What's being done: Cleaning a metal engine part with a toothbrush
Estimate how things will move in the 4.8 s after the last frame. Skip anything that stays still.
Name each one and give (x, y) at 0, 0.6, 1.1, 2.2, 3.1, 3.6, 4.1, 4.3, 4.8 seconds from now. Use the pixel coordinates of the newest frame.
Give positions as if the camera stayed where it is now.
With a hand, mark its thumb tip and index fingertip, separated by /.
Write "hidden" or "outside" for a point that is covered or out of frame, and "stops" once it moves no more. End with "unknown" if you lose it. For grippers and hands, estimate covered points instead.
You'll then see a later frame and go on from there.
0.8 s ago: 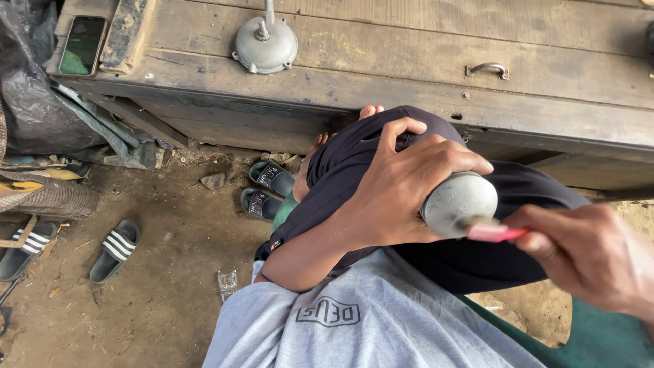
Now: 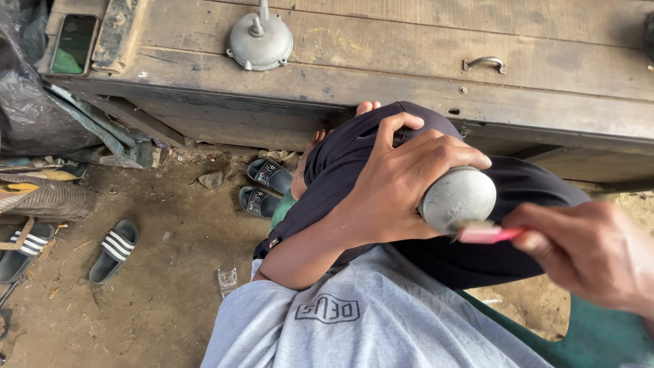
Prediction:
red toothbrush: (511, 234) (534, 206) (527, 209) (521, 210) (509, 225) (492, 243) (510, 235) (510, 235) (526, 218)
left hand: (477, 217)/(482, 168) (473, 213)/(480, 170) (471, 213)/(481, 169) (477, 211)/(478, 169) (474, 214)/(479, 168) (484, 229)/(479, 167) (476, 213)/(481, 167) (476, 220)/(481, 168) (474, 212)/(480, 169)
right hand: (525, 234)/(502, 228) (533, 225)/(523, 225) (529, 222)/(520, 223) (523, 224)/(522, 228) (519, 224)/(520, 233) (508, 245)/(504, 246) (522, 233)/(511, 232) (518, 236)/(508, 237) (525, 231)/(514, 233)

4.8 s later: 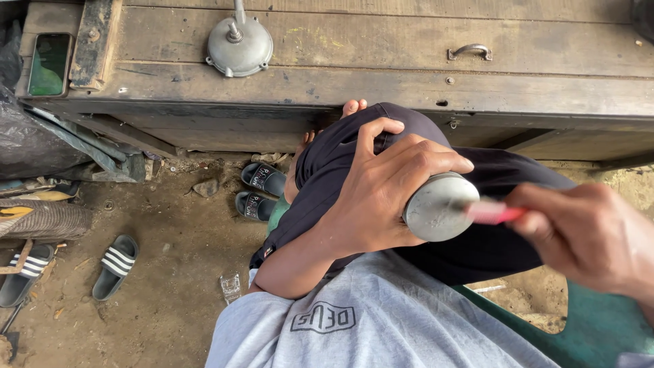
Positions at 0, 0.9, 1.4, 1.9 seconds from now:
red toothbrush: (516, 214) (519, 191) (471, 118) (497, 157)
domed gray metal engine part: (440, 206) (436, 202) (412, 174) (432, 176)
left hand: (460, 215)/(463, 170) (457, 212)/(460, 164) (443, 208)/(422, 135) (455, 208)/(453, 140)
right hand: (515, 227)/(505, 229) (529, 197)/(521, 186) (472, 123)/(446, 113) (512, 156)/(497, 143)

